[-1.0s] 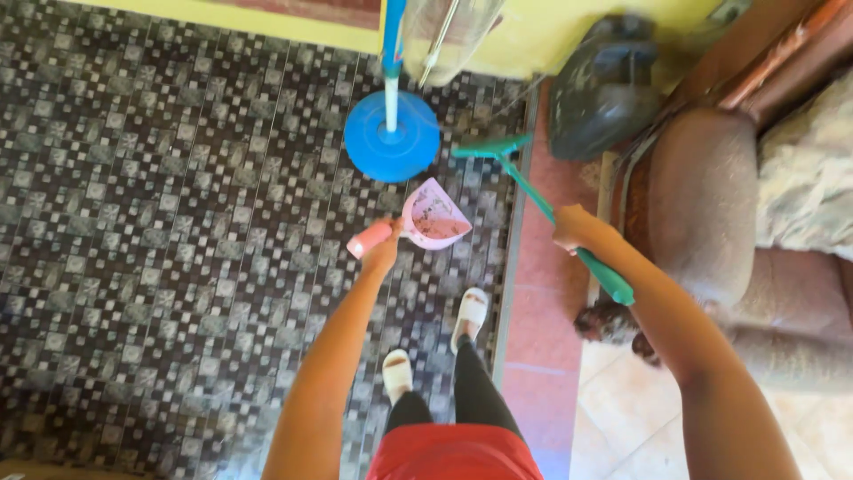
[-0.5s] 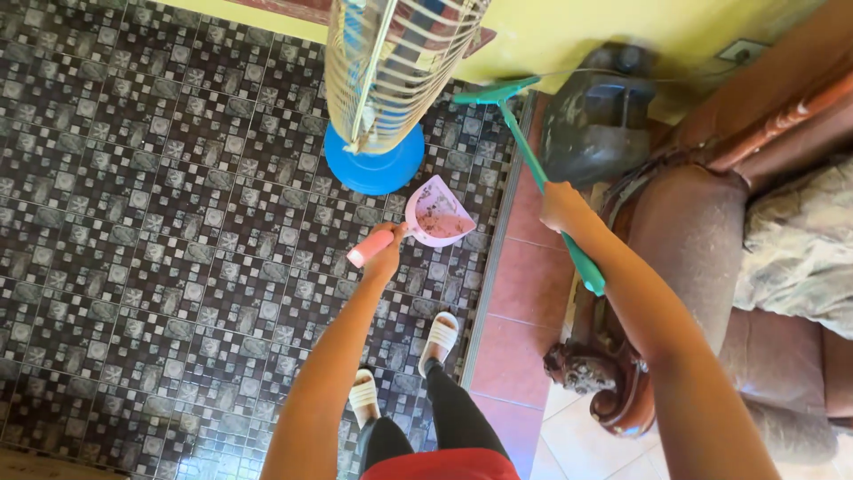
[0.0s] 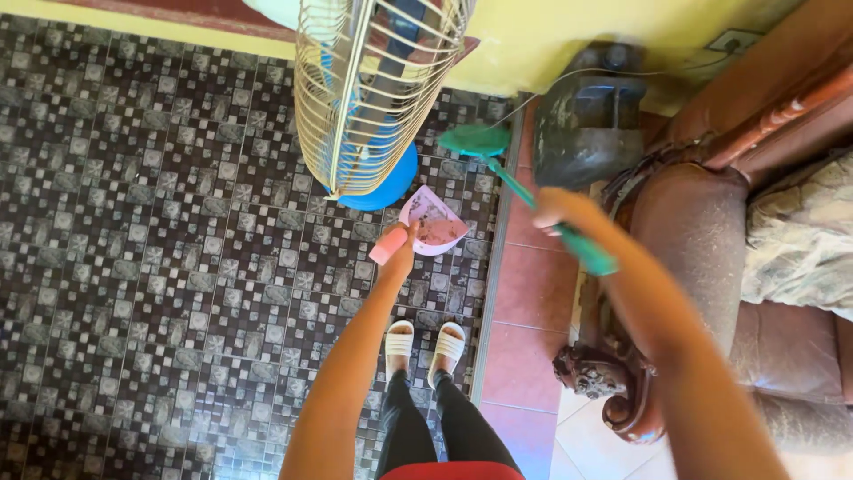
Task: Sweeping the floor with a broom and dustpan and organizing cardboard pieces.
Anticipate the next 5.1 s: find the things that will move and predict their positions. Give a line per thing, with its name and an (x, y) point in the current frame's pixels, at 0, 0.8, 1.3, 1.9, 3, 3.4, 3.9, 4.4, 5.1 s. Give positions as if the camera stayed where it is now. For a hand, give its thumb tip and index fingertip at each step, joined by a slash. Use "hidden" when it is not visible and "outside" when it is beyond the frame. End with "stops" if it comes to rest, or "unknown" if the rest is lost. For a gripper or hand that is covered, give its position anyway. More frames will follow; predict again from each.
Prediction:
green plastic broom: (525, 196) (542, 233) (518, 292) (486, 324) (509, 336) (544, 337) (552, 209) (586, 117) (594, 99)
pink long-handled dustpan: (429, 223) (417, 233) (415, 240) (409, 251) (409, 253) (409, 245) stops
thin gray fan power cord: (522, 104) (522, 104) (522, 104) (462, 203) (503, 129) stops
left hand: (416, 223)/(408, 235) (391, 228)/(387, 235) (385, 237)/(382, 241) (376, 262)/(369, 269) (381, 278)/(363, 272) (407, 279)/(381, 277) (549, 222)/(546, 195) (601, 119)/(589, 120) (599, 101)/(587, 107)
right hand: (548, 220)/(550, 221) (555, 265)/(553, 263) (536, 323)/(531, 318) (505, 353)/(494, 335) (520, 370)/(519, 357) (571, 347)/(557, 347) (575, 194)/(557, 212) (630, 155)/(630, 152) (601, 128)/(610, 126)

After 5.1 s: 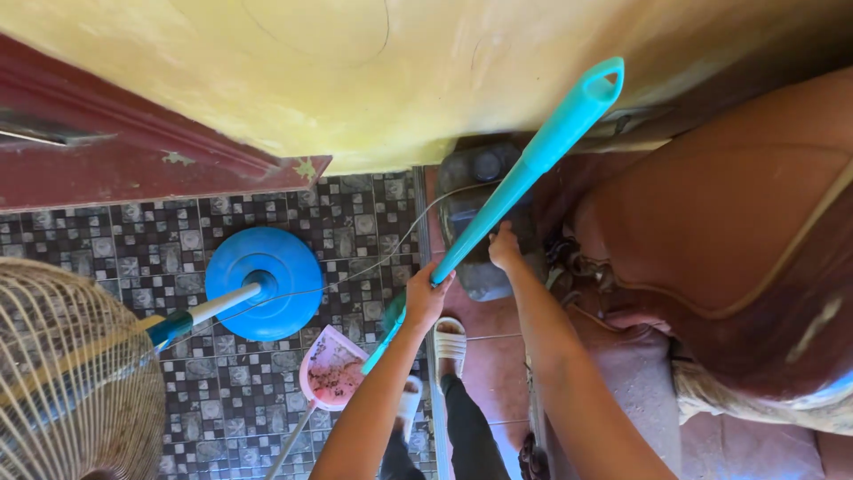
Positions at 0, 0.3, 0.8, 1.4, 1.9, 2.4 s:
green plastic broom: (446, 267) (426, 280) (413, 315) (435, 397) (479, 479) outside
dark plastic jerrycan: (488, 220) (488, 236) (486, 285) (478, 384) (476, 402) (476, 402)
thin gray fan power cord: (413, 225) (413, 225) (413, 225) (413, 225) (436, 335) (464, 325)
left hand: (452, 272)/(442, 277) (436, 289)/(432, 293) (428, 327)/(418, 331) (445, 405)/(434, 403) (457, 432)/(475, 414) (467, 381)/(471, 382)
right hand: (491, 236)/(502, 227) (489, 239)/(500, 231) (490, 293)/(505, 285) (477, 393)/(494, 380) (448, 477)/(458, 446) (447, 470)/(450, 468)

